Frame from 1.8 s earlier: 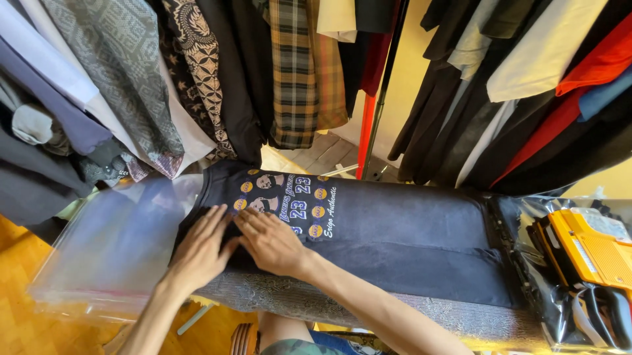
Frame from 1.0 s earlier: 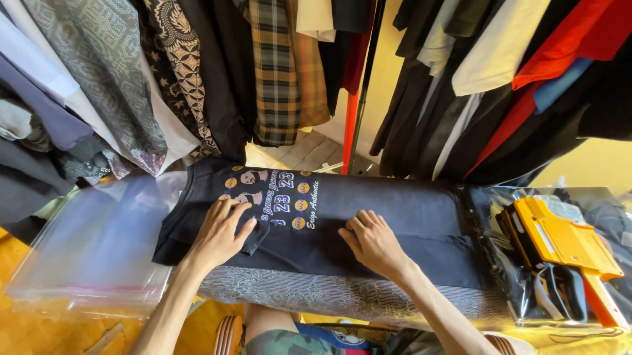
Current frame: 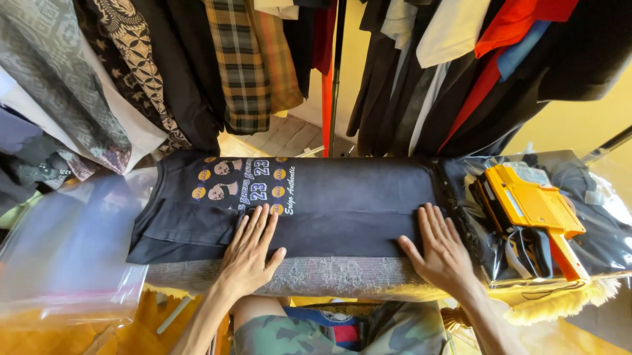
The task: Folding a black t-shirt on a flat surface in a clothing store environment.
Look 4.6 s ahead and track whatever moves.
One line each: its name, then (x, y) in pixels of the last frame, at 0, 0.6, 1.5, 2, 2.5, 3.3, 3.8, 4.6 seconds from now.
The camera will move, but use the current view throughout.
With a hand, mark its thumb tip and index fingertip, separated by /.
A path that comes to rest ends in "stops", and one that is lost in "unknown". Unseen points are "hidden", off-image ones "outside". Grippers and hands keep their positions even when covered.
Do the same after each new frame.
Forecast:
black printed t-shirt: (299, 209) (299, 212) (298, 215) (300, 210) (303, 227) (303, 234) (305, 230) (304, 244)
left hand: (282, 250)/(272, 212) (168, 277)/(170, 244) (172, 310)/(180, 280) unknown
right hand: (400, 242)/(421, 210) (455, 270)/(441, 243) (444, 264)/(430, 240) (461, 267)/(447, 240) (470, 307)/(455, 264) (430, 297)/(437, 261) (421, 275)/(447, 242) (369, 172)/(370, 172)

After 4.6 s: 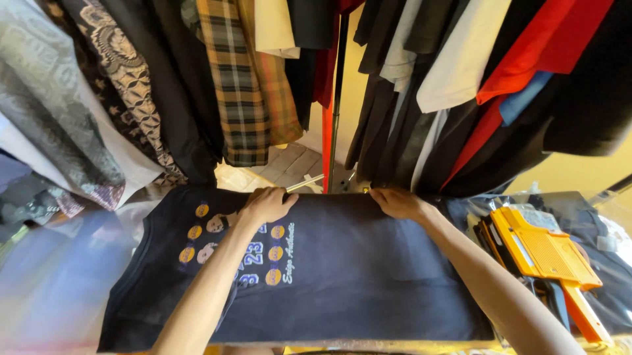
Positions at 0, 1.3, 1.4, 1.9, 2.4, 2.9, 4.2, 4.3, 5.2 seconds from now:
left hand: (296, 194)/(282, 196) (248, 188)/(244, 178) (247, 188)/(242, 180) (230, 206)/(233, 199) (236, 213)/(238, 208) (220, 181)/(220, 176) (217, 210)/(203, 215) (202, 198)/(194, 198) (174, 182)/(155, 181)
right hand: (371, 192)/(372, 191) (400, 195)/(404, 185) (408, 197)/(410, 188) (433, 224)/(422, 212) (435, 226)/(423, 212) (434, 229)/(423, 215) (436, 224)/(421, 208) stops

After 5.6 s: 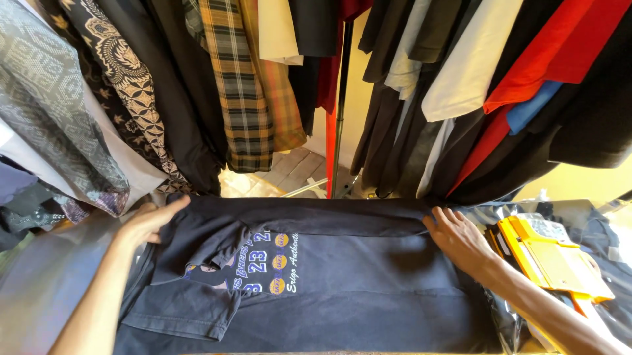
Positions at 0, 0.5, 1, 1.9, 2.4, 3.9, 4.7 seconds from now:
left hand: (181, 194)/(148, 205) (180, 215)/(170, 225) (181, 228)/(166, 243) (165, 211)/(163, 230) (177, 214)/(161, 237) (283, 239)/(272, 206) (209, 279)/(197, 275)
right hand: (443, 235)/(427, 215) (242, 266)/(242, 256) (240, 258)/(237, 249) (380, 232)/(373, 222) (366, 232)/(368, 221) (389, 220)/(401, 197) (419, 281)/(434, 280)

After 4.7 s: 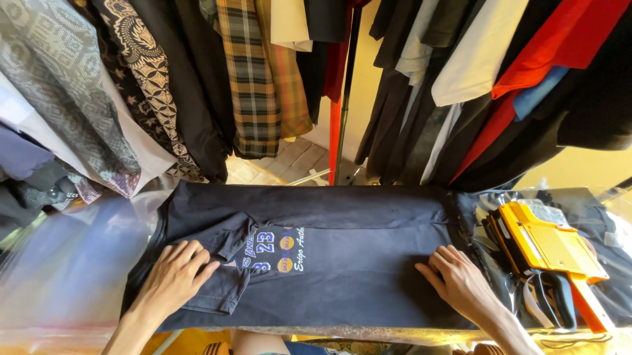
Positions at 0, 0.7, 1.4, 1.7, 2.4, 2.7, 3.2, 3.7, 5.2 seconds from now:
left hand: (215, 264)/(203, 260) (199, 242)/(185, 244) (215, 251)/(200, 247) (276, 268)/(269, 259) (271, 257)/(258, 259) (306, 301)/(302, 269) (309, 315)/(307, 268) (211, 296)/(175, 267) (168, 257)/(153, 253)
right hand: (419, 269)/(434, 268) (430, 267)/(450, 270) (417, 267)/(432, 262) (323, 277)/(333, 267) (333, 268)/(337, 259) (400, 285)/(403, 267) (432, 309)/(436, 269) (364, 292)/(370, 251) (244, 259)/(241, 254)

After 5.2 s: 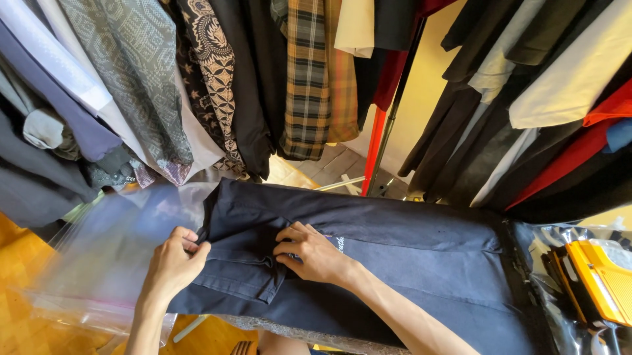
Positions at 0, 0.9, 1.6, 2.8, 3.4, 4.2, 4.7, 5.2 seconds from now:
left hand: (206, 245)/(192, 239) (201, 246)/(194, 239) (227, 174)/(216, 189) (245, 210)/(226, 175) (272, 257)/(256, 204) (255, 243)/(236, 206) (273, 261)/(253, 215) (411, 288)/(397, 272)
right hand: (281, 259)/(278, 253) (285, 262)/(277, 252) (294, 212)/(292, 193) (288, 240)/(296, 195) (322, 234)/(331, 200) (332, 253)/(329, 233) (460, 236)/(479, 218) (515, 314)/(509, 297)

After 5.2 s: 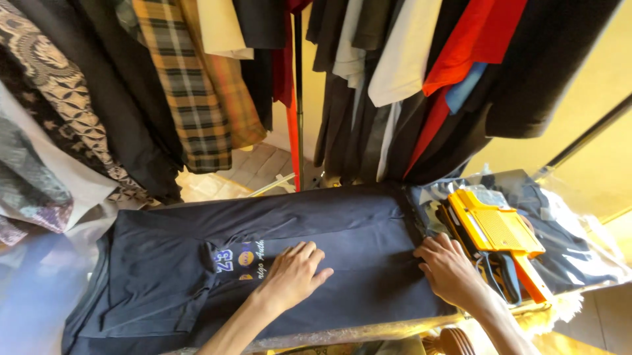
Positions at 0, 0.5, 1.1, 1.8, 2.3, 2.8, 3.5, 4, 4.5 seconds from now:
black printed t-shirt: (270, 262) (271, 259) (272, 258) (269, 265) (265, 269) (261, 272) (267, 265) (250, 267) (244, 268)
left hand: (331, 272)/(317, 260) (330, 269)/(317, 262) (336, 313)/(334, 268) (346, 266)/(337, 239) (383, 180)/(369, 180) (385, 192)/(374, 185) (381, 181)/(386, 173) (328, 192)/(336, 191) (326, 183)/(321, 185)
right hand: (421, 267)/(415, 253) (421, 249)/(421, 238) (359, 305)/(360, 266) (422, 322)/(424, 315) (451, 335)/(445, 323) (437, 330)/(434, 327) (428, 304)/(432, 302) (360, 322)/(371, 327) (360, 324)/(360, 294)

